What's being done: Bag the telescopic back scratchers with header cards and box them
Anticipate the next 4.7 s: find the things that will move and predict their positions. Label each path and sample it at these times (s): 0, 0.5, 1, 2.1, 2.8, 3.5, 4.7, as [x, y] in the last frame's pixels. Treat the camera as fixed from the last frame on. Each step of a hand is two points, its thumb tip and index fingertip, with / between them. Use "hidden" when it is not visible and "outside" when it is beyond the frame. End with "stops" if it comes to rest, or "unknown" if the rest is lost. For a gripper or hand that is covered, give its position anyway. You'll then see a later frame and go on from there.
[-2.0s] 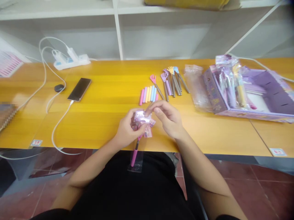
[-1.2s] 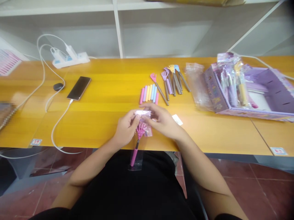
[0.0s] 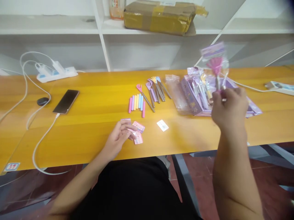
bagged pink back scratcher with header card: [218, 82] [203, 85] [203, 92] stops
pink handle grip: [130, 105] [130, 105] [130, 105] [122, 105] [129, 128] [134, 133] [132, 137]
telescopic back scratcher with pink claw: [145, 98] [145, 98] [145, 98] [164, 78] [182, 118] [174, 130] [166, 134]
left hand: [131, 129]/[131, 123] [130, 132]/[132, 125] [129, 111]/[133, 106] [118, 109]/[118, 111] [123, 134]/[123, 134] [126, 136]/[129, 131] [128, 141]/[132, 137]
right hand: [206, 99]/[204, 102] [204, 92]/[205, 91] [163, 95]/[163, 94] [155, 96]/[158, 98] [159, 120]/[164, 127] [160, 129]/[159, 131] [144, 137]/[143, 138]

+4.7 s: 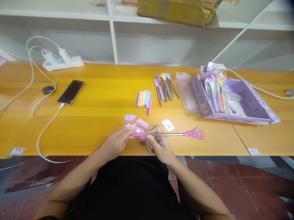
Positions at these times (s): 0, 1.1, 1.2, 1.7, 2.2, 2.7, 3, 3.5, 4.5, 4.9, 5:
pink handle grip: [137, 134] [137, 136] [137, 136] [137, 134] [131, 129] [129, 135] [126, 138] [91, 124] [80, 132] [105, 131] [125, 133]
telescopic back scratcher with pink claw: [174, 134] [166, 136] [166, 136] [162, 132] [152, 126] [149, 134] [144, 138] [149, 124] [155, 131] [150, 129] [143, 134]
left hand: [131, 137]/[135, 134] [132, 138]/[135, 136] [133, 138]/[136, 136] [133, 137]/[136, 133] [127, 130]/[128, 129] [128, 139]/[126, 135] [130, 141]/[135, 137] [95, 124]/[99, 123] [82, 128]/[81, 133] [107, 128]/[105, 134] [118, 130]/[117, 134]
right hand: [148, 135]/[147, 136] [155, 129]/[156, 143] [155, 129]/[156, 143] [178, 122]/[168, 137] [156, 136]/[159, 142] [160, 135]/[156, 134] [155, 137]/[148, 136] [196, 125]/[195, 125] [214, 129]/[218, 130] [189, 128]/[183, 128] [165, 132]/[160, 134]

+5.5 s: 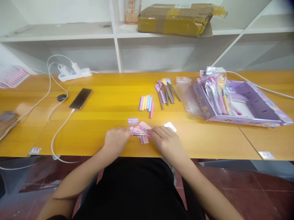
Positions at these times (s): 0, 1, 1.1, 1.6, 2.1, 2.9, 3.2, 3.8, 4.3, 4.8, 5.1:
pink handle grip: [128, 133] [81, 125] [82, 124] [83, 127] [110, 131] [129, 131] [129, 131] [68, 125] [81, 126] [85, 125] [120, 123]
telescopic back scratcher with pink claw: [142, 134] [157, 130] [156, 128] [156, 129] [148, 129] [141, 130] [141, 131] [146, 130] [151, 131] [152, 128] [151, 122]
left hand: [123, 133]/[124, 136] [80, 123]/[78, 129] [81, 124]/[79, 129] [81, 126]/[81, 132] [108, 129]/[108, 134] [125, 129]/[125, 132] [126, 129]/[126, 131] [74, 119]/[69, 129] [79, 125]/[78, 130] [84, 125]/[83, 129] [117, 123]/[118, 127]
right hand: [151, 136]/[149, 133] [231, 128]/[223, 126] [225, 129]/[219, 125] [226, 133]/[218, 124] [189, 131]/[177, 127] [154, 131]/[150, 134] [152, 131]/[150, 134] [221, 129]/[212, 131] [217, 134]/[214, 132] [209, 128]/[216, 133] [174, 119]/[180, 124]

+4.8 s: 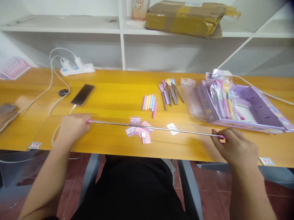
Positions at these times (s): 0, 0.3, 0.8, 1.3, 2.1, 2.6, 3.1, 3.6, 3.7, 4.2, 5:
pink handle grip: [86, 121] [122, 121] [134, 122] [129, 107] [127, 106] [130, 107] [134, 114] [131, 116] [133, 115] [146, 108] [157, 108]
telescopic back scratcher with pink claw: [155, 128] [155, 122] [146, 122] [141, 99] [134, 94] [138, 95] [141, 103] [139, 101] [141, 102] [154, 96] [144, 103]
clear plastic bag: hidden hidden hidden hidden [191, 93] [203, 90] [156, 96] [131, 102] [135, 108] [121, 106] [112, 99]
left hand: [85, 121]/[84, 125] [120, 121]/[120, 125] [132, 124]/[131, 126] [132, 106]/[130, 111] [129, 106]/[131, 107] [132, 107]/[133, 106] [142, 120]/[144, 115] [136, 109]/[139, 113] [136, 109]/[137, 115] [138, 109]/[140, 115] [118, 94]/[122, 99]
right hand: [212, 131]/[218, 136] [178, 120]/[183, 126] [154, 120]/[154, 122] [191, 88]/[186, 92] [189, 101]/[199, 100] [201, 96]/[200, 98] [154, 105]/[155, 111] [152, 106]/[148, 105] [148, 106]/[145, 104] [149, 104]/[147, 106] [149, 108]/[152, 108]

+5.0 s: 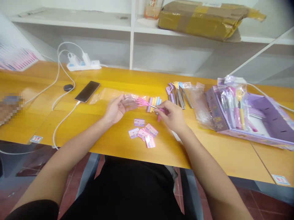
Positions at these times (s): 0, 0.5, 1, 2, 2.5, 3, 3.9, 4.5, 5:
pink handle grip: [163, 111] [161, 112] [159, 114] [160, 114] [161, 113] [160, 114] [160, 115] [152, 101] [146, 108]
telescopic back scratcher with pink claw: [150, 105] [148, 107] [147, 110] [147, 109] [149, 108] [148, 109] [147, 109] [136, 97] [126, 103]
left hand: [124, 93]/[128, 99] [129, 95]/[133, 100] [137, 103]/[136, 105] [137, 103]/[137, 104] [134, 99]/[135, 101] [137, 103]/[137, 105] [137, 102]/[137, 102] [124, 90]/[125, 93] [137, 103]/[138, 104]
right hand: [155, 110]/[158, 111] [153, 111]/[158, 113] [151, 113]/[157, 116] [151, 113]/[157, 116] [153, 112]/[159, 114] [152, 112]/[158, 115] [151, 113]/[159, 117] [162, 104]/[160, 104] [156, 110]/[153, 109]

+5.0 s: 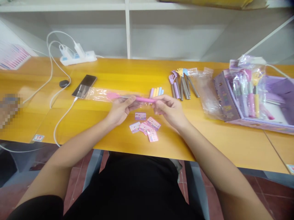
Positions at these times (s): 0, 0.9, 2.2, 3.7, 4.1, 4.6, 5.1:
pink handle grip: [145, 100] [129, 100] [133, 103] [140, 112] [139, 122] [145, 158] [141, 160]
telescopic back scratcher with pink claw: [123, 97] [110, 93] [115, 94] [124, 92] [128, 101] [143, 129] [145, 139]
clear plastic bag: [113, 97] [119, 97] [120, 97] [126, 96] [129, 106] [144, 140] [145, 144]
left hand: [136, 95]/[137, 97] [139, 101]/[139, 103] [144, 107]/[144, 108] [149, 124]/[152, 112] [130, 90]/[130, 92] [148, 118]/[147, 110] [152, 129]/[153, 122]
right hand: [156, 102]/[153, 101] [151, 105]/[149, 103] [147, 113]/[148, 107] [146, 113]/[151, 117] [147, 128]/[150, 130] [152, 124]/[156, 117] [152, 123]/[153, 118]

